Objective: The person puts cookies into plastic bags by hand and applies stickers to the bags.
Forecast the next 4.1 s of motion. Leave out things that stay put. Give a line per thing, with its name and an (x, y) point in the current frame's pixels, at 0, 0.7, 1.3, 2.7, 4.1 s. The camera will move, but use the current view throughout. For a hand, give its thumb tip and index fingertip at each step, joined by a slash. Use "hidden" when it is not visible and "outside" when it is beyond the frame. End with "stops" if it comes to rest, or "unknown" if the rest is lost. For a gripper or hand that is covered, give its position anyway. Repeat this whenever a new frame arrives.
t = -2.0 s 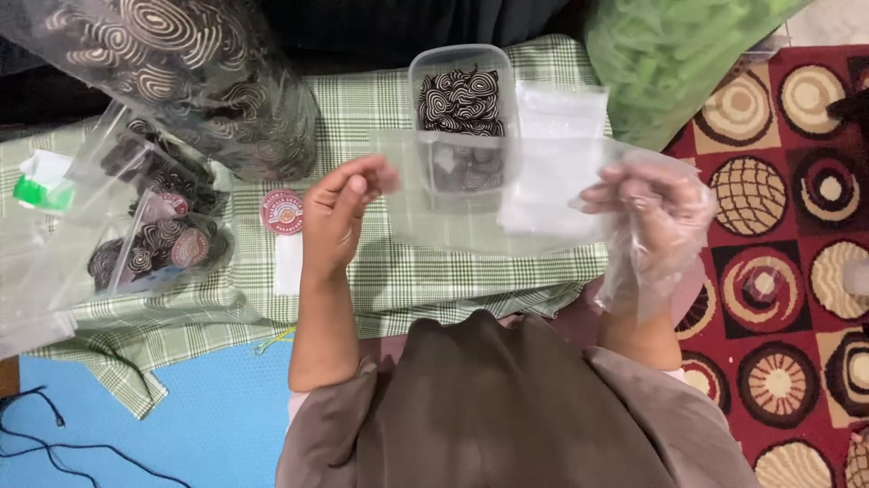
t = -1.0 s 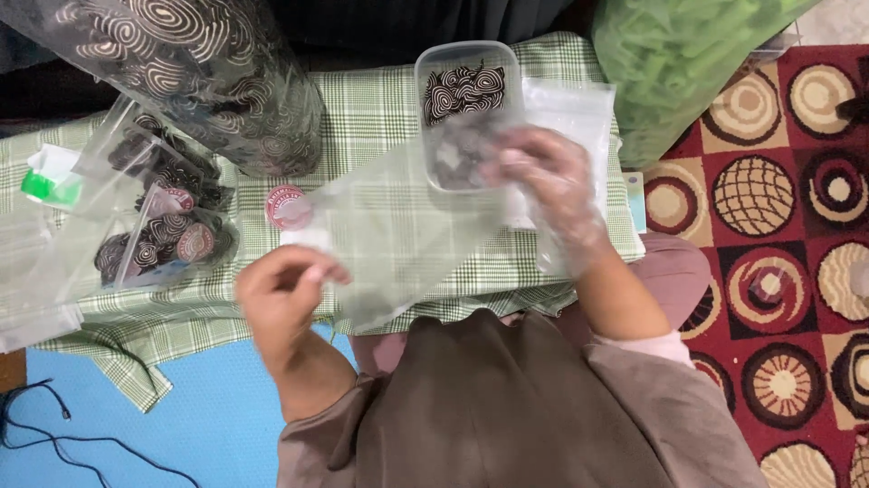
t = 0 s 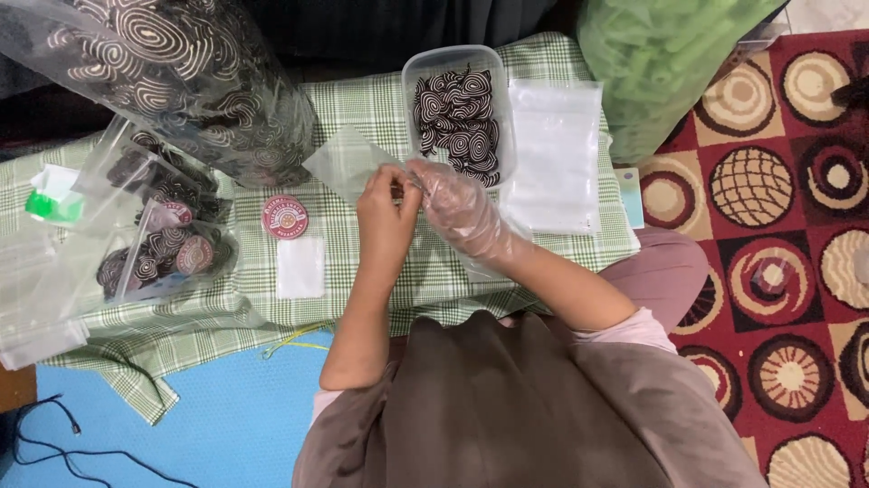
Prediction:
clear plastic bag: (387, 183) (404, 175) (386, 177) (364, 192) (389, 170)
left hand: (409, 183)/(407, 184) (415, 183)/(415, 203) (400, 180)/(402, 202) (431, 178)/(428, 196) (319, 182)/(310, 160)
right hand: (423, 192)/(412, 164) (427, 169)/(412, 171) (409, 187)/(402, 177) (434, 182)/(413, 171) (429, 200)/(412, 147)

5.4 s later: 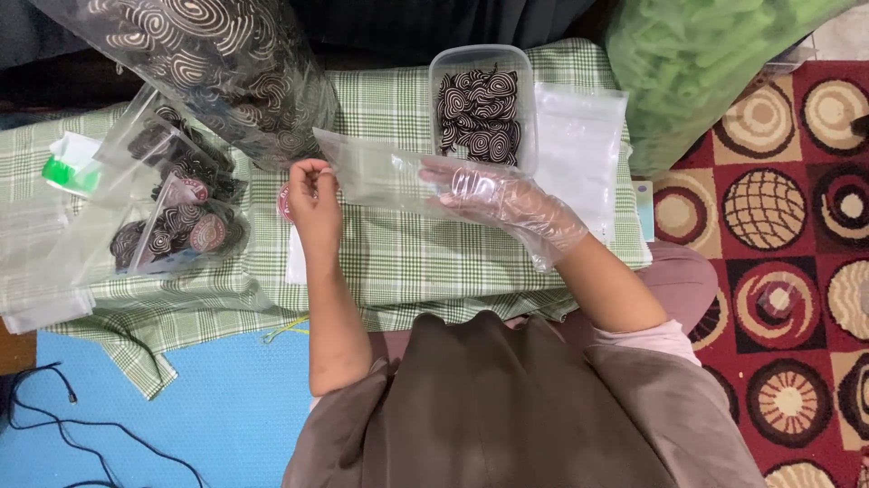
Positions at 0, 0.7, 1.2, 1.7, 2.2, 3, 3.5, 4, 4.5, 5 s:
clear plastic bag: (405, 175) (407, 171) (410, 173) (397, 172) (380, 184) (412, 217) (406, 193) (419, 209) stops
left hand: (327, 173)/(328, 169) (332, 179)/(329, 155) (329, 170)/(338, 170) (429, 223)/(388, 143) (434, 225)/(426, 136) (445, 239)/(418, 150) (434, 223)/(394, 149) (447, 242)/(413, 165) stops
right hand: (445, 204)/(428, 155) (449, 207)/(430, 151) (451, 193)/(433, 153) (440, 182)/(418, 163) (442, 204)/(421, 186) (425, 208)/(405, 185) (479, 151)/(481, 151) (482, 171)/(476, 159) (480, 162)/(480, 153) (483, 170)/(480, 177)

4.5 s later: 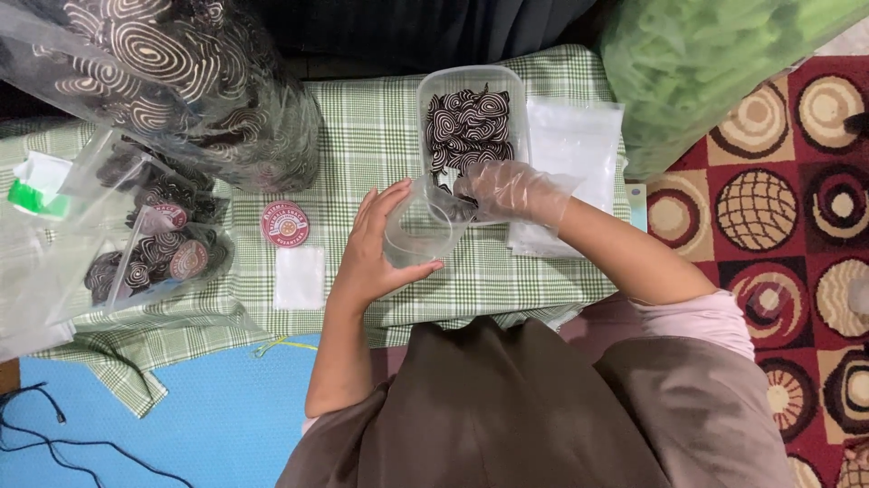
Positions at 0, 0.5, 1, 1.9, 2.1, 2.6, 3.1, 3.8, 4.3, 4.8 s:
clear plastic bag: (417, 233) (416, 229) (422, 207) (431, 206) (430, 206) (413, 205) (406, 205) (414, 198) (415, 195) (423, 187)
dark spiral cookie: hidden hidden (490, 146) (463, 168) (448, 181) hidden hidden hidden hidden hidden
dark spiral cookie: hidden hidden hidden hidden hidden hidden hidden (472, 121) (475, 125) (453, 154)
left hand: (447, 266)/(410, 188) (446, 259)/(410, 183) (448, 239)/(409, 169) (461, 236)/(422, 162) (461, 237)/(424, 163) (443, 234)/(398, 156) (434, 234)/(388, 159) (440, 231)/(397, 155) (442, 225)/(399, 151) (449, 222)/(410, 140)
right hand: (477, 174)/(477, 165) (480, 183)/(478, 189) (497, 155)/(487, 138) (481, 156)/(475, 141) (469, 178)/(458, 171) (488, 113)/(481, 99) (475, 131)/(451, 109) (486, 126)/(472, 107) (491, 131)/(475, 126) (481, 156)/(465, 141)

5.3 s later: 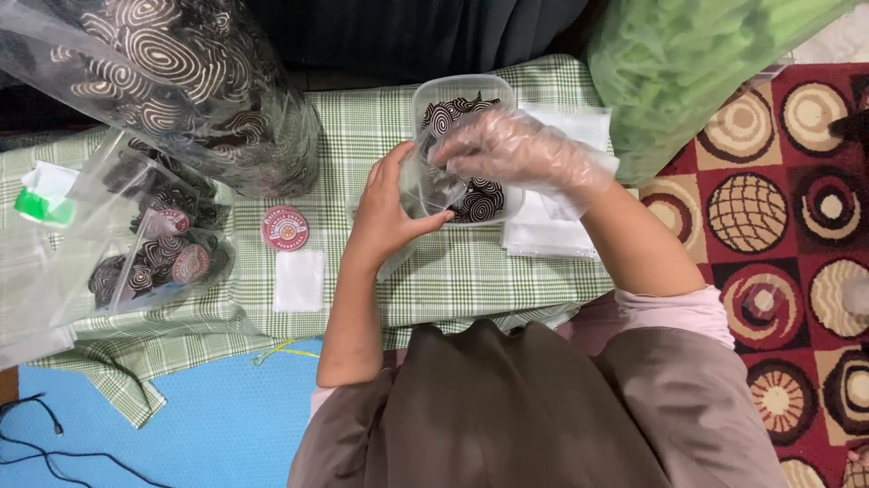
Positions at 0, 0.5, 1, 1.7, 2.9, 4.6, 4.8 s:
clear plastic bag: (421, 191) (410, 190) (410, 190) (417, 193) (388, 191) stops
dark spiral cookie: hidden hidden (464, 142) (436, 171) hidden hidden hidden
left hand: (450, 221)/(411, 149) (439, 221)/(394, 149) (438, 222)/(395, 151) (446, 225)/(405, 146) (418, 224)/(368, 158) (416, 221)/(363, 155) (412, 224)/(360, 159)
right hand: (455, 161)/(440, 160) (474, 127)/(466, 127) (473, 128)/(469, 131) (449, 179)/(439, 158) (450, 148)/(437, 144) (440, 215)/(436, 166) (434, 210)/(437, 170)

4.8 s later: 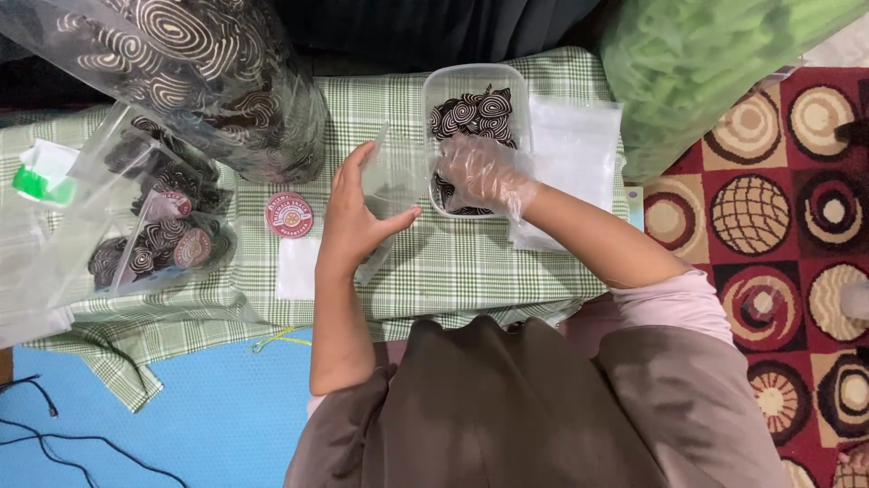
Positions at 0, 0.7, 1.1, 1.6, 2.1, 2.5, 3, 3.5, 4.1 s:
clear plastic bag: (392, 180) (409, 185) (427, 184) (409, 180) (409, 180) (409, 181) (414, 180) (420, 181) (428, 180)
dark spiral cookie: hidden (473, 145) (446, 174) hidden hidden hidden hidden hidden hidden
left hand: (421, 217)/(371, 149) (436, 220)/(393, 146) (455, 218)/(421, 140) (436, 212)/(389, 139) (434, 214)/(390, 143) (434, 214)/(390, 144) (438, 215)/(395, 143) (445, 216)/(406, 142) (459, 213)/(419, 136)
right hand: (442, 204)/(447, 164) (469, 141)/(478, 123) (459, 169)/(445, 146) (473, 151)/(470, 142) (477, 182)/(463, 175) (476, 173)/(476, 179) (484, 153)/(472, 146) (493, 144)/(480, 138) (457, 142)/(446, 131)

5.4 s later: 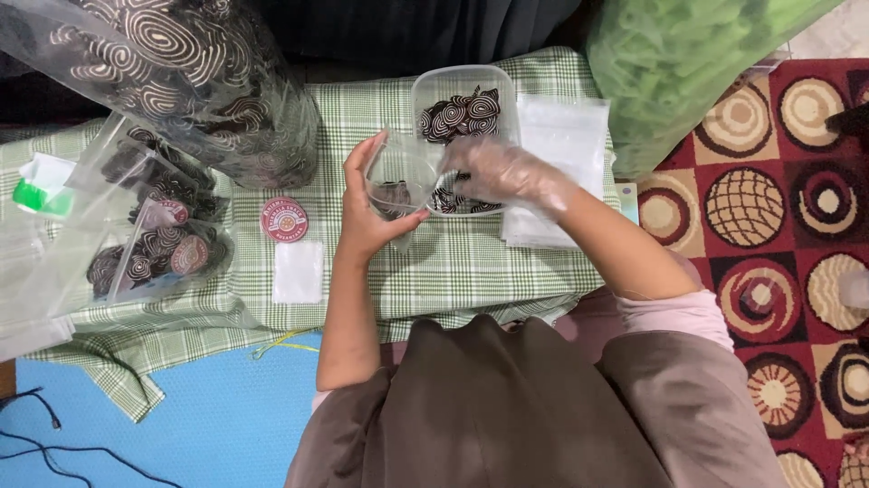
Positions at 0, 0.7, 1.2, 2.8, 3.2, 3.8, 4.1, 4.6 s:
left hand: (430, 215)/(373, 143) (433, 221)/(373, 145) (432, 219)/(374, 144) (442, 219)/(397, 135) (434, 214)/(383, 139) stops
right hand: (452, 185)/(441, 177) (440, 205)/(443, 197) (433, 201)/(449, 196) (434, 155)/(426, 144) (465, 158)/(472, 151) (455, 141)/(461, 128) (451, 153)/(451, 144) (459, 152)/(461, 150)

